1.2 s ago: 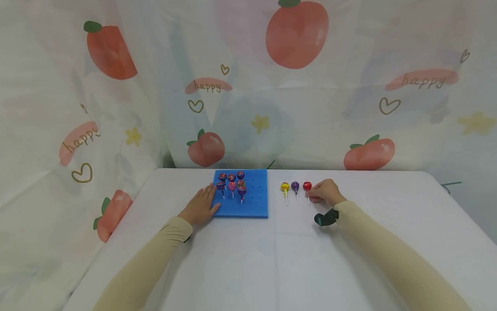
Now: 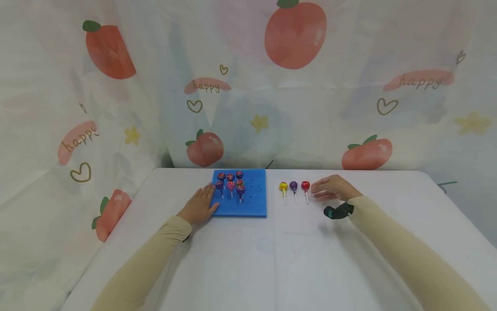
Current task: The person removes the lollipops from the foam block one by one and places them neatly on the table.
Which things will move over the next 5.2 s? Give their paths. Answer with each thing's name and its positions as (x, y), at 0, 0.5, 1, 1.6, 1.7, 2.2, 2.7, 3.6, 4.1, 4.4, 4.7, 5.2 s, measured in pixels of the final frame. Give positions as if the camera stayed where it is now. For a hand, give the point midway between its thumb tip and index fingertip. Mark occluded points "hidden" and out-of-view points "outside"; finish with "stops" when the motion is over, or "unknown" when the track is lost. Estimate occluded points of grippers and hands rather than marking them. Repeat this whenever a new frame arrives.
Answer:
purple lollipop: (240, 194) (240, 194) (240, 194) (240, 194) (240, 194) (240, 194) (240, 193) (240, 192) (242, 189) (246, 188) (250, 186) (266, 181)
right hand: (319, 188) (306, 178) (275, 182) (259, 191) (257, 192) (251, 194) (247, 194) (247, 192) (249, 190) (252, 189) (258, 187) (272, 183)

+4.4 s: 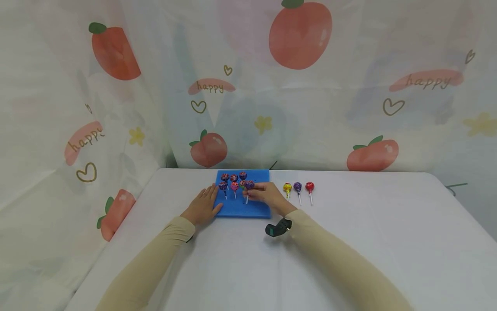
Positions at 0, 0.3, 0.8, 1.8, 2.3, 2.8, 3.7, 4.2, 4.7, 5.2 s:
purple lollipop: (249, 188) (254, 187) (270, 181) (302, 178) (319, 178) (327, 179) (329, 187) (324, 188) stops
right hand: (256, 189) (261, 188) (276, 184) (308, 181) (324, 183) (334, 185) (337, 190) (333, 192) stops

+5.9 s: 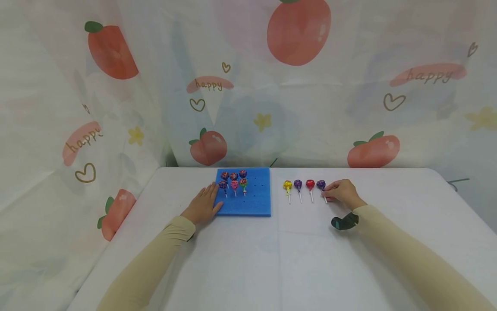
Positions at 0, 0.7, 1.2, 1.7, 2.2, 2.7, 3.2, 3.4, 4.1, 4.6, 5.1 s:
right hand: (332, 192) (333, 192) (336, 189) (324, 180) (291, 176) (268, 179) (257, 185) (254, 186) stops

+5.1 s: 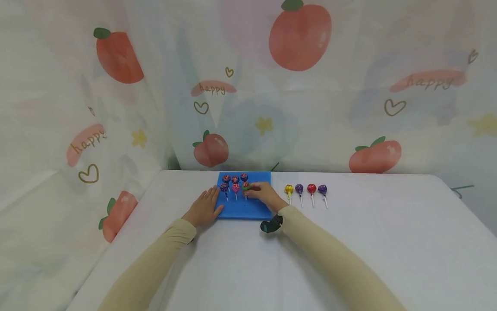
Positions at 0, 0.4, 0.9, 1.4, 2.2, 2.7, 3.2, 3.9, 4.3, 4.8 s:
green lollipop: (246, 187) (249, 186) (259, 183) (274, 180) (314, 179) (330, 183) (338, 182) (339, 186) (335, 189) (334, 190)
right hand: (253, 191) (257, 188) (266, 185) (280, 183) (319, 182) (335, 186) (343, 186) (345, 190) (344, 192) (343, 194)

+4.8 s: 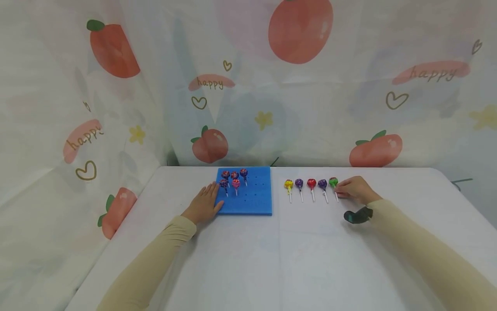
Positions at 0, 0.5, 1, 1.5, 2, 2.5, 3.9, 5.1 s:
right hand: (343, 189) (345, 190) (346, 191) (346, 192) (346, 194) (345, 194) (295, 171) (256, 173)

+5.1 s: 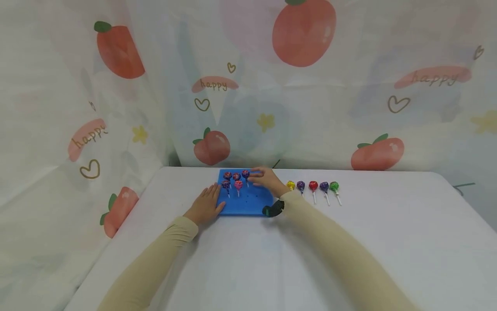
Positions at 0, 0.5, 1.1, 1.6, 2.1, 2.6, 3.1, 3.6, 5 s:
purple lollipop: (245, 175) (245, 176) (245, 177) (251, 173) (253, 172) (262, 173) (284, 175) (315, 171) (350, 185)
right hand: (258, 175) (255, 179) (255, 181) (257, 177) (261, 175) (269, 177) (291, 180) (320, 175) (358, 189)

